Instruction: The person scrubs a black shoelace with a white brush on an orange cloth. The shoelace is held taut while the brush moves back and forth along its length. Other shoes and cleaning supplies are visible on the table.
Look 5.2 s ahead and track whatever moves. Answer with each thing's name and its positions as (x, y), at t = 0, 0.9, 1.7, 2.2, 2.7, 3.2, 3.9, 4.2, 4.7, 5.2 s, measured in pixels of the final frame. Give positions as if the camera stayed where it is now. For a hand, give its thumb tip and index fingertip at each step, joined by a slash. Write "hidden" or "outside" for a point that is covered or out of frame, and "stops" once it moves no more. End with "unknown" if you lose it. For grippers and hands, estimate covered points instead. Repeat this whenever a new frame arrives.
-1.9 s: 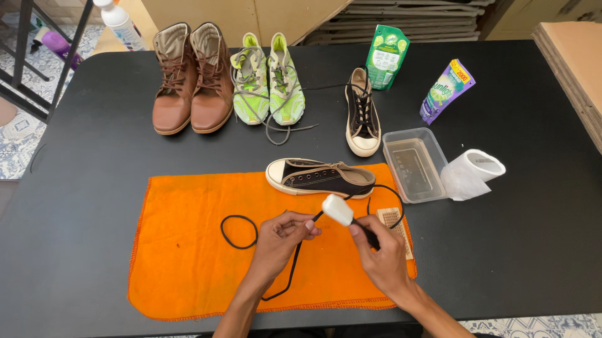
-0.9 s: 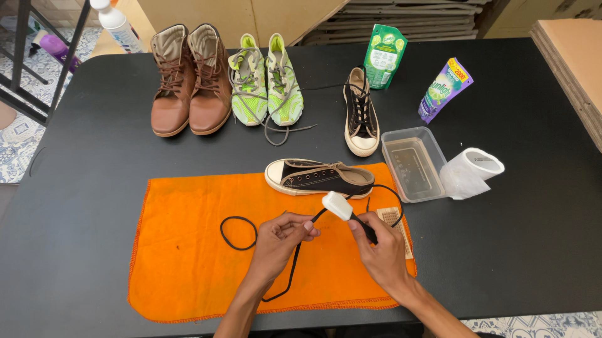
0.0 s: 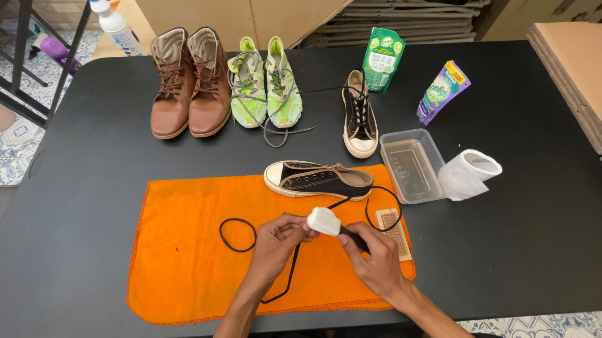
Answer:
white brush with black handle: (333, 226) (345, 213) (344, 217) (334, 222) (350, 213) (366, 206) (347, 210) (338, 218) (345, 217) (337, 223)
loose black shoelace: (306, 228) (311, 221) (309, 221) (310, 223) (332, 239) (337, 245) (319, 227) stops
left hand: (310, 225)/(316, 221) (308, 223)/(314, 220) (308, 223)/(313, 219) (309, 224)/(315, 220) (330, 241)/(334, 243) (334, 250)/(337, 249) (317, 232)/(322, 230) stops
right hand: (341, 239)/(344, 236) (350, 225)/(355, 230) (350, 230)/(351, 232) (341, 234)/(345, 233) (341, 233)/(341, 233) (351, 229)/(354, 233) (352, 225)/(347, 225) (345, 230)/(342, 232) (351, 228)/(348, 230) (343, 234)/(339, 233)

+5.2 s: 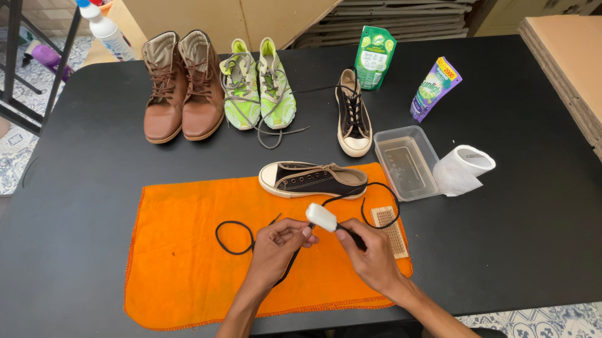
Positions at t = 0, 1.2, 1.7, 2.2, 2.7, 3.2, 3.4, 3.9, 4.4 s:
white brush with black handle: (331, 223) (334, 216) (336, 220) (332, 218) (338, 214) (339, 216) (340, 213) (335, 220) (339, 225)
loose black shoelace: (309, 226) (310, 225) (308, 223) (309, 224) (310, 225) (323, 237) (335, 248) (330, 248) (308, 239)
left hand: (309, 229)/(314, 227) (309, 229)/(314, 227) (307, 227)/(312, 226) (308, 228)/(313, 226) (309, 229)/(314, 227) (322, 244)/(325, 243) (333, 253)/(335, 254) (329, 254)/(331, 252) (307, 245)/(311, 242)
right hand: (338, 233)/(334, 233) (340, 225)/(341, 234) (342, 231)/(342, 235) (338, 229)/(339, 235) (344, 226)/(346, 235) (333, 235)/(336, 230) (334, 234)/(336, 237) (335, 234)/(338, 240) (344, 237)/(340, 228)

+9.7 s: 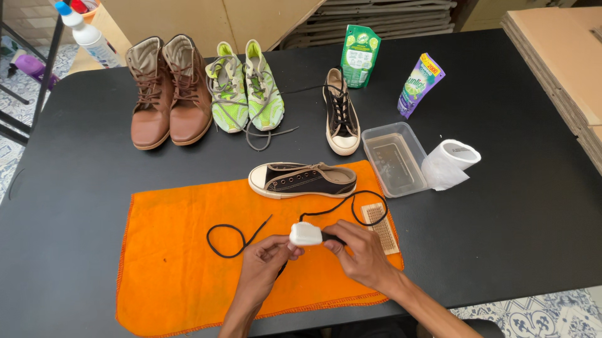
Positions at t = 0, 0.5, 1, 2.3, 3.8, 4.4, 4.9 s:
white brush with black handle: (315, 236) (330, 220) (321, 234) stops
right hand: (325, 241)/(323, 235) (342, 225)/(340, 222) (335, 238)/(330, 232) (321, 243)/(329, 249) (320, 243)/(323, 238) (321, 246)/(325, 235) (320, 243)/(326, 233)

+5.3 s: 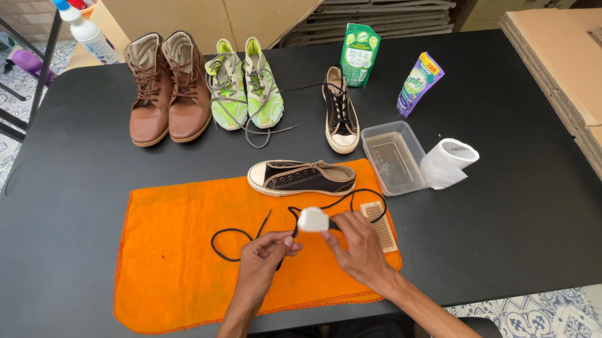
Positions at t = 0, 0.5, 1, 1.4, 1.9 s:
white brush with black handle: (322, 223) (327, 221) (317, 236) (319, 239) (325, 227)
right hand: (323, 234)/(329, 227) (327, 233)/(329, 226) (318, 246)/(321, 235) (319, 250)/(323, 236) (326, 239)/(326, 230)

